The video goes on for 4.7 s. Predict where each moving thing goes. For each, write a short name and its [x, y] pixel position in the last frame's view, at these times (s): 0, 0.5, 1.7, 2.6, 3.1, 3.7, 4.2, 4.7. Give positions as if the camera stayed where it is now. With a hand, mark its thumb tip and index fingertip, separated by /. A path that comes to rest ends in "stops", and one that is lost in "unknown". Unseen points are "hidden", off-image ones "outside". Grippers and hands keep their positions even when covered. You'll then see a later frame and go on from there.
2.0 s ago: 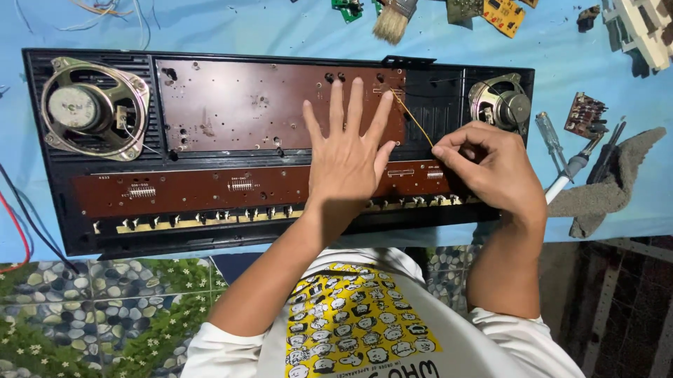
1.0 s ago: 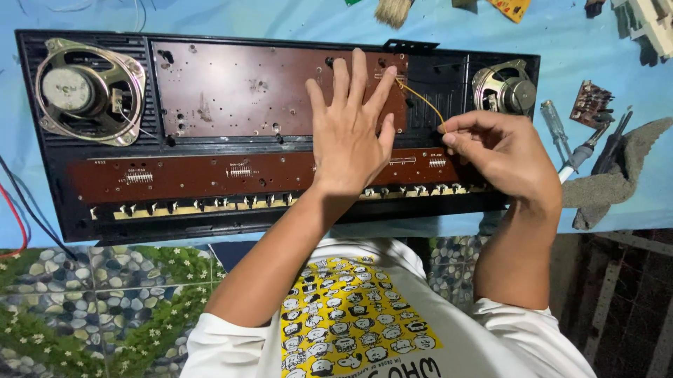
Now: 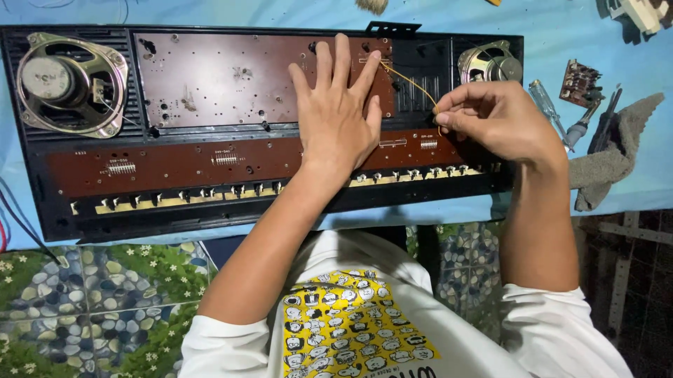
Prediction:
yellow wire: [413, 84] [418, 92] [412, 94] [413, 94] [416, 98] [409, 99] [407, 101] [403, 96]
right hand: [439, 120]/[435, 114] [439, 119]/[437, 114] [440, 113]/[435, 116] [441, 127]/[447, 107] [446, 126]/[469, 109] [447, 133]/[464, 111] [440, 136]/[446, 113] [446, 137]/[438, 122]

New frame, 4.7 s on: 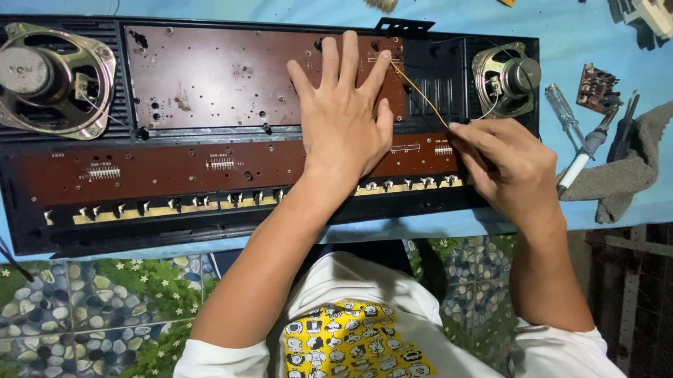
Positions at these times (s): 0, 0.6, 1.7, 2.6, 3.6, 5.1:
left hand: [387, 103]/[385, 48] [386, 102]/[386, 47] [334, 201]/[328, 150] [320, 215]/[322, 179] [315, 264]/[322, 240] [275, 258]/[280, 251]
right hand: [463, 143]/[456, 126] [469, 153]/[454, 134] [468, 150]/[461, 148] [531, 193]/[510, 189] [530, 68]/[504, 50] outside

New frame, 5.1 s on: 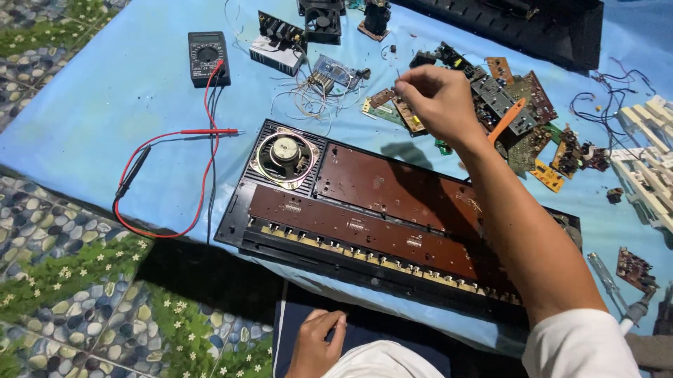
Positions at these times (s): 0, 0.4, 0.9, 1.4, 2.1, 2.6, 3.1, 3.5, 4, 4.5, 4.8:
short white wire: hidden [458, 234] [497, 318] [491, 331] [463, 333] [481, 337] [484, 337] [530, 320] [568, 276] [576, 275] [581, 277]
left hand: [341, 320]/[345, 317] [373, 322]/[370, 300] [478, 321]/[480, 294] [480, 330]/[481, 327] [446, 313]/[451, 307] [416, 300]/[423, 289] [477, 337]/[484, 332] [466, 334]/[467, 312] [433, 308]/[440, 293] [421, 302]/[428, 290] [419, 301]/[425, 290]
right hand: [398, 84]/[396, 85] [483, 203]/[482, 200] [499, 306]/[499, 305] [500, 336]/[501, 333] [476, 351]/[475, 352] [502, 352]/[495, 354] [490, 342]/[486, 334] [532, 328]/[523, 329] [576, 276]/[577, 271] [579, 281]/[580, 276] [581, 282]/[582, 279]

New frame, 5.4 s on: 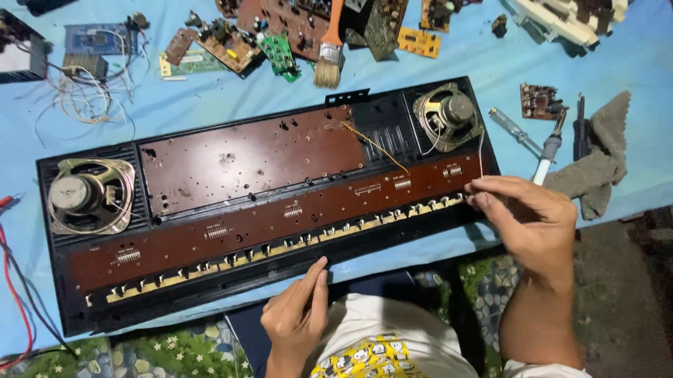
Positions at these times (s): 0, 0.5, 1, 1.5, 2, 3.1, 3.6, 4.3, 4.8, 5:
short white wire: [482, 170] [465, 151] [457, 146] [465, 156] [448, 156] [428, 157] [403, 140] [383, 135] [372, 144] [375, 140]
left hand: [323, 275]/[323, 260] [317, 282]/[317, 268] [268, 276]/[265, 269] [279, 213]/[258, 189] [273, 210]/[265, 199] [272, 210]/[263, 203] stops
right hand: [479, 196]/[478, 182] [464, 158]/[464, 150] [448, 161]/[453, 142] [466, 161]/[465, 151] [451, 158]/[453, 148] [429, 166]/[430, 161] [406, 145]/[406, 141] [387, 137]/[385, 134] [373, 144]/[376, 142] [376, 141]/[377, 137]

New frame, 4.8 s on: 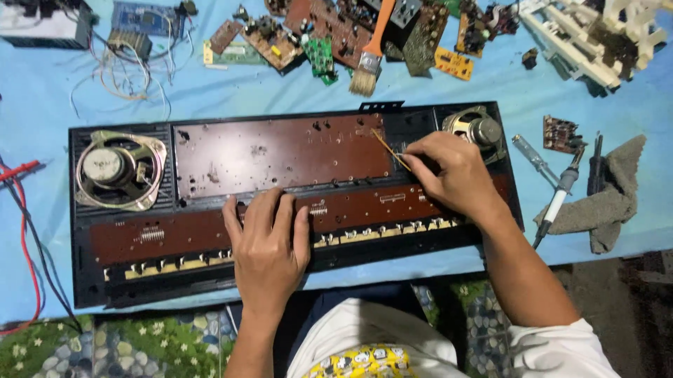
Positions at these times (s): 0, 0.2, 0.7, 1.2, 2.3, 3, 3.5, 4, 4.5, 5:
short white wire: [403, 155] [405, 152] [402, 148] [401, 147] [396, 146] [393, 146] [410, 149] [426, 156] [427, 149] [444, 149]
right hand: [404, 156]/[406, 154] [407, 153]/[408, 150] [404, 149]/[408, 146] [404, 149]/[407, 143] [401, 149]/[401, 141] [399, 154]/[399, 144] [418, 156]/[414, 143] [452, 163]/[447, 152] [443, 162]/[441, 157] [461, 164]/[457, 155]

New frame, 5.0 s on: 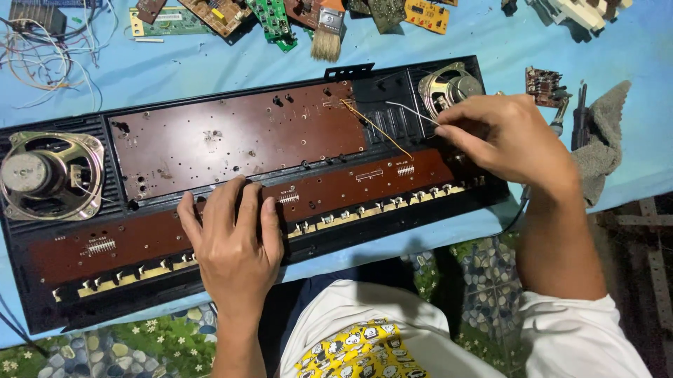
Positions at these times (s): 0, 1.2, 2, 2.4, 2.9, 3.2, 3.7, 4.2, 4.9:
short white wire: [421, 116] [453, 143] [440, 144] [424, 125] [429, 124] [432, 133] stops
right hand: [440, 131]/[435, 122] [459, 145]/[460, 140] [441, 150]/[441, 147] [422, 135]/[425, 123] [437, 121]/[435, 122] [438, 129]/[439, 127] [437, 136]/[440, 135] [433, 136]/[435, 132] [429, 147]/[425, 123]

